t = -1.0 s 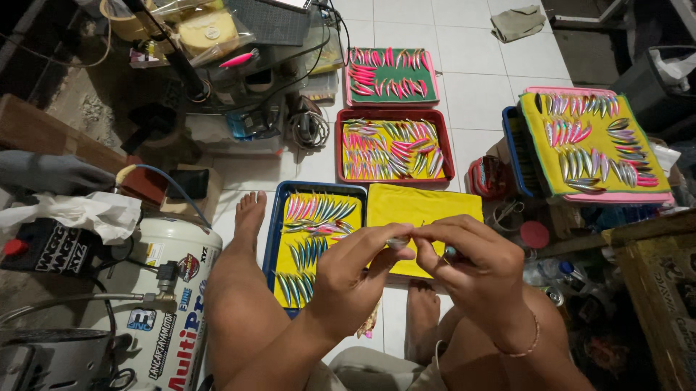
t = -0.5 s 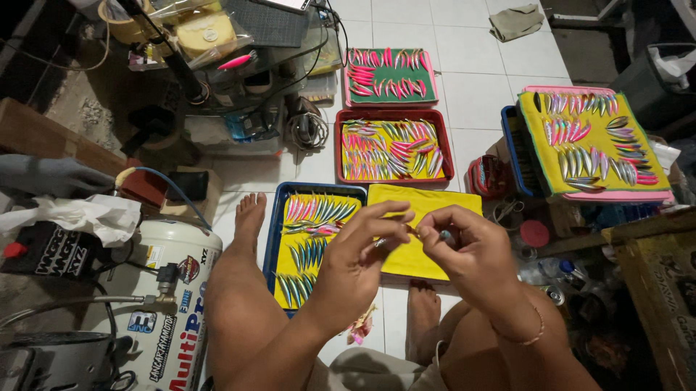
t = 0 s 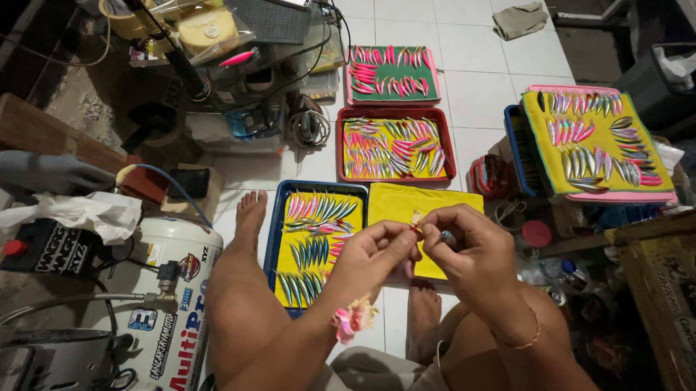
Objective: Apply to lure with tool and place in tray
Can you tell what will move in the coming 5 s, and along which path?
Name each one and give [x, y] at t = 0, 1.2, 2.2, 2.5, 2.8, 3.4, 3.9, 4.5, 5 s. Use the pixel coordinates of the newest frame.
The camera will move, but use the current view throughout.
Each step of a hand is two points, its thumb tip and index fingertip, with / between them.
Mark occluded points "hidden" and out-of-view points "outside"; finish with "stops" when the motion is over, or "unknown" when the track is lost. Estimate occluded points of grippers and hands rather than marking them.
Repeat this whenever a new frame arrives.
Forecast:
red and pink fishing lure: [413, 235] [404, 223] [407, 222] [414, 229] stops
small piece of masking tape: [416, 219] [402, 204] [402, 205] [407, 211] stops
left hand: [413, 234]/[422, 232] [402, 231]/[410, 214] [405, 232]/[408, 218] [414, 239]/[416, 222] [415, 233]/[419, 217] [410, 239]/[411, 213] [417, 246]/[417, 218] stops
right hand: [427, 226]/[425, 225] [418, 232]/[414, 209] [419, 231]/[413, 210] [426, 228]/[420, 206] [435, 220]/[436, 189] [421, 229]/[416, 206] [426, 228]/[420, 213] [437, 216]/[430, 197] [427, 229]/[419, 209]

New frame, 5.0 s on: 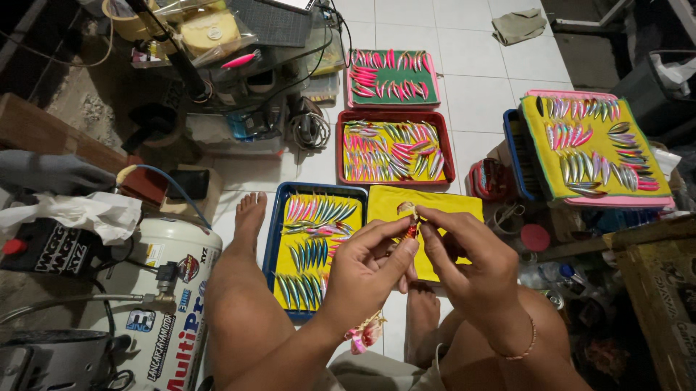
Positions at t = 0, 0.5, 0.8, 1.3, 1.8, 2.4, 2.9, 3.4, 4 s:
red and pink fishing lure: [411, 234] [413, 236] [412, 235] [413, 236] [421, 244] [415, 243] [417, 240] [407, 253] [382, 229]
slim blue-ended craft knife: hidden [450, 234] [456, 231] [452, 233] [449, 234] [468, 235] [478, 229] [475, 227] [547, 210]
small piece of masking tape: [408, 210] [410, 213] [413, 212] [417, 214] [424, 222] [416, 224] [423, 226] [428, 235] [488, 199]
left hand: [413, 247]/[417, 221] [416, 250]/[421, 223] [410, 246]/[421, 225] [408, 243]/[422, 230] [416, 246]/[428, 230] [409, 245]/[418, 231] [414, 248]/[427, 242] [403, 235]/[419, 261] [376, 219]/[384, 240]
right hand: [426, 233]/[419, 213] [430, 228]/[423, 218] [436, 223]/[425, 215] [439, 223]/[424, 218] [423, 240]/[417, 231] [432, 225]/[426, 224] [433, 226]/[431, 230] [438, 234]/[434, 233] [493, 202]/[488, 201]

